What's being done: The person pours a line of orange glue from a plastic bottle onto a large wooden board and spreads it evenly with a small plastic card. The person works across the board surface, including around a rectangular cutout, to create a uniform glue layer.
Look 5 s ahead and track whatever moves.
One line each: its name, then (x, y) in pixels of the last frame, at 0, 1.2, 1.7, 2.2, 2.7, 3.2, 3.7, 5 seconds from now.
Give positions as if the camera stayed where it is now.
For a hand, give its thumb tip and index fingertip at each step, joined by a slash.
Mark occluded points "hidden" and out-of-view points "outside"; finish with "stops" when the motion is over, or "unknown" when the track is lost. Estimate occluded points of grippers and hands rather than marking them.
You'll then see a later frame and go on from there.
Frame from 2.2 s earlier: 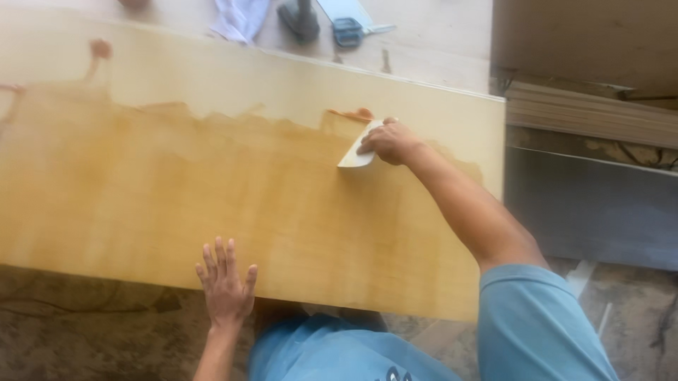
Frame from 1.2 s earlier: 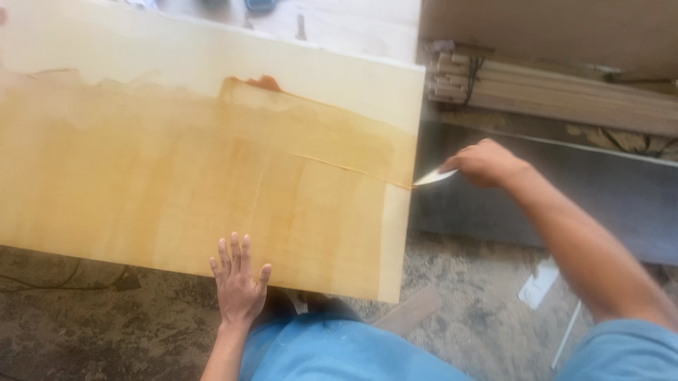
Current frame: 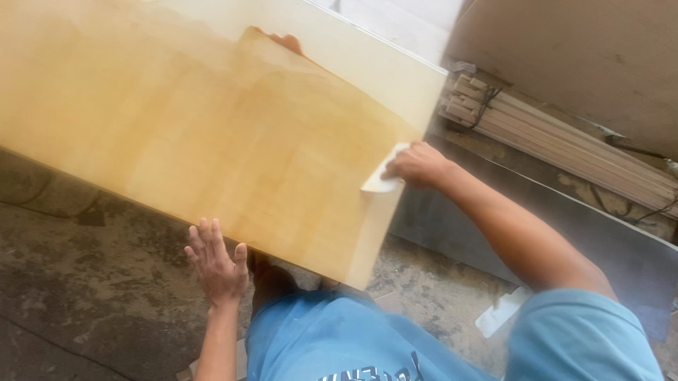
white plastic spreader card: (385, 171) (257, 146) (429, 234) (257, 121) (228, 166) (409, 261) (244, 144) (386, 270)
left hand: (245, 242)/(215, 218) (249, 286)/(222, 264) (271, 303)/(241, 284) (232, 322)/(202, 314) (255, 245)/(229, 219) (243, 244)/(239, 235) (255, 268)/(263, 268) (274, 299)/(275, 292)
right hand: (402, 169)/(384, 177) (278, 139)/(267, 145) (441, 217)/(426, 227) (277, 125)/(249, 121) (250, 161)/(243, 165) (425, 248)/(403, 257) (268, 149)/(242, 146) (401, 271)/(401, 281)

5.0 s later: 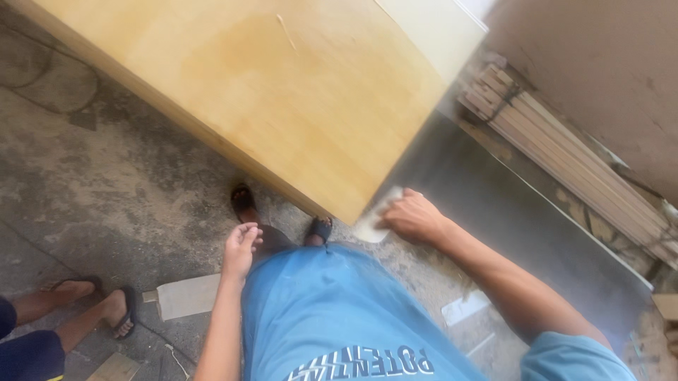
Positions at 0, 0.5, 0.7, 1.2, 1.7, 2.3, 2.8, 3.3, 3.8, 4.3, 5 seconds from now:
white plastic spreader card: (375, 219) (303, 17) (309, 11) (180, 114) outside (144, 72) outside outside outside outside outside
left hand: (255, 230)/(256, 225) (218, 230)/(220, 226) (180, 223)/(184, 220) (102, 152)/(108, 152) (71, 121)/(81, 122) (30, 52)/(43, 58) outside/(1, 22) outside outside outside outside
right hand: (390, 222)/(387, 233) (309, 39)/(311, 37) (296, 8)/(307, 30) (202, 130)/(207, 138) outside (160, 83)/(153, 81) (298, 10)/(303, 9) outside outside outside outside

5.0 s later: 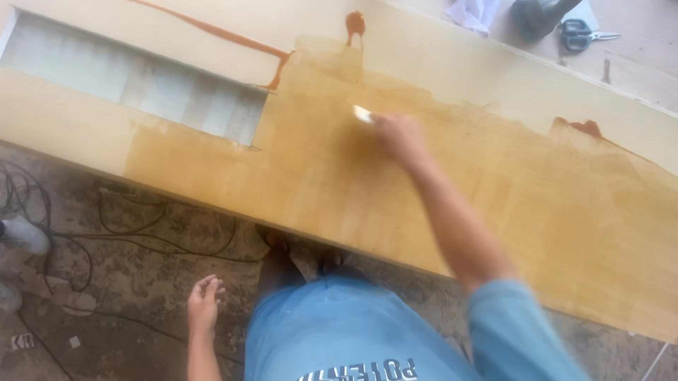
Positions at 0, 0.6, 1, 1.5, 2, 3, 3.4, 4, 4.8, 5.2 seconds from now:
white plastic spreader card: (364, 114) (312, 146) (185, 194) (295, 55) (257, 52) (213, 72) (220, 12) (175, 65) (195, 4) (142, 52)
left hand: (213, 282)/(216, 278) (183, 207)/(187, 203) (104, 156)/(111, 158) (92, 123)/(84, 124) (88, 122)/(82, 123) (81, 121)/(80, 110) (73, 120)/(70, 106) (77, 120)/(80, 111) (42, 100)/(46, 93) (41, 97)/(42, 88)
right hand: (381, 135)/(367, 130) (319, 168)/(321, 167) (207, 205)/(212, 210) (303, 74)/(311, 76) (275, 63)/(278, 67) (226, 82)/(228, 88) (231, 21)/(220, 18) (182, 64)/(191, 71) (200, 26)/(207, 25) (149, 60)/(149, 66)

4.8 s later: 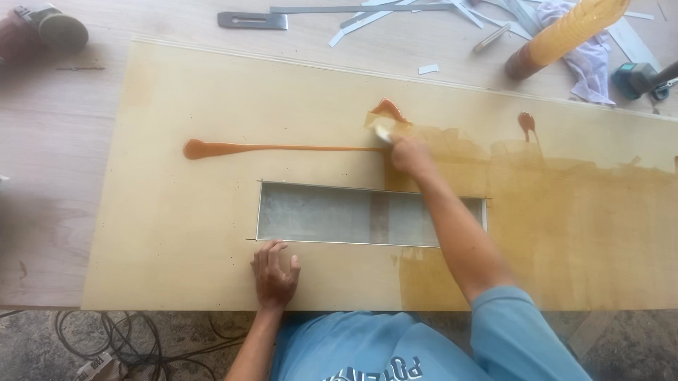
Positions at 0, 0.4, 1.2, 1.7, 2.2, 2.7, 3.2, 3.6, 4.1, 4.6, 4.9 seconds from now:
white plastic spreader card: (383, 134) (379, 193) (347, 188) (307, 138) (290, 136) (280, 179) (257, 136) (233, 144) (212, 274) (194, 152) (217, 116)
left hand: (293, 257)/(287, 248) (291, 254)/(284, 244) (274, 258)/(267, 247) (224, 259)/(215, 243) (223, 257)/(214, 241) (219, 254)/(207, 240) (197, 262)/(185, 248) (164, 283)/(150, 270) (139, 272)/(131, 257) (140, 252)/(132, 244) (132, 253)/(128, 246)
right hand: (397, 153)/(391, 148) (394, 201)/(383, 203) (359, 195)/(351, 195) (324, 148)/(320, 149) (306, 145)/(300, 142) (298, 185)/(296, 186) (269, 142)/(269, 138) (240, 160)/(248, 156) (219, 285)/(216, 284) (201, 170)/(191, 155) (213, 128)/(221, 122)

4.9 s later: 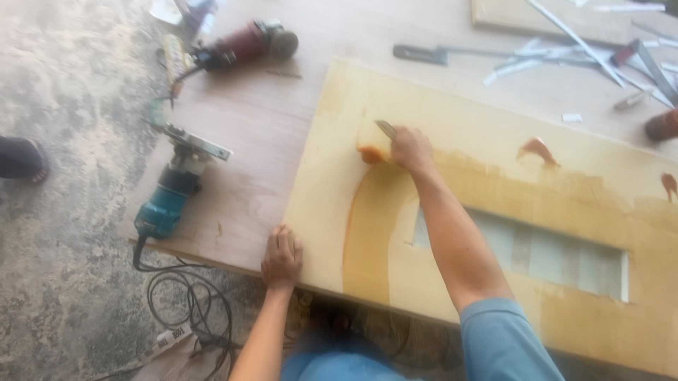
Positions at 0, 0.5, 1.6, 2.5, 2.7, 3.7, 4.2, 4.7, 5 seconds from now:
white plastic spreader card: (388, 130) (341, 222) (378, 129) (366, 161) (275, 183) (284, 192) (318, 203) (294, 271) (356, 207)
left hand: (296, 235)/(289, 228) (293, 236)/(288, 228) (204, 291)/(209, 289) (201, 278)/(208, 275) (216, 272)/(222, 269) (216, 269)/(222, 265) (242, 256)/(246, 249) (238, 277)/(243, 271) (226, 295)/(231, 291)
right hand: (385, 139)/(385, 136) (358, 231)/(353, 232) (358, 146)/(378, 148) (362, 171)/(368, 173) (284, 175)/(286, 179) (278, 185)/(280, 205) (323, 219)/(326, 216) (302, 283)/(292, 274) (355, 215)/(356, 210)

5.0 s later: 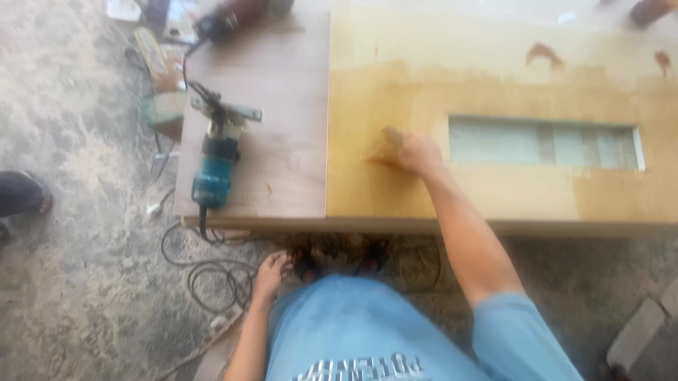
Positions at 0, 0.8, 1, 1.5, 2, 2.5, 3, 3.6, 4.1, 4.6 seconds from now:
white plastic spreader card: (393, 139) (439, 190) (423, 184) (437, 173) (454, 247) (476, 184) (501, 172) (528, 175) (551, 173) (588, 209)
left hand: (287, 253)/(288, 251) (327, 255)/(323, 251) (360, 266)/(353, 264) (345, 271)/(339, 268) (323, 269)/(317, 267) (353, 264)/(350, 261) (385, 259)/(381, 257) (380, 268)/(374, 266) (380, 271)/(375, 270) (423, 271)/(414, 270)
right hand: (395, 145)/(393, 143) (453, 186)/(430, 199) (450, 189)/(431, 188) (457, 196)/(443, 196) (479, 238)/(452, 235) (497, 193)/(478, 187) (522, 176)/(499, 172) (558, 176)/(529, 174) (587, 177)/(551, 170) (606, 214)/(572, 212)

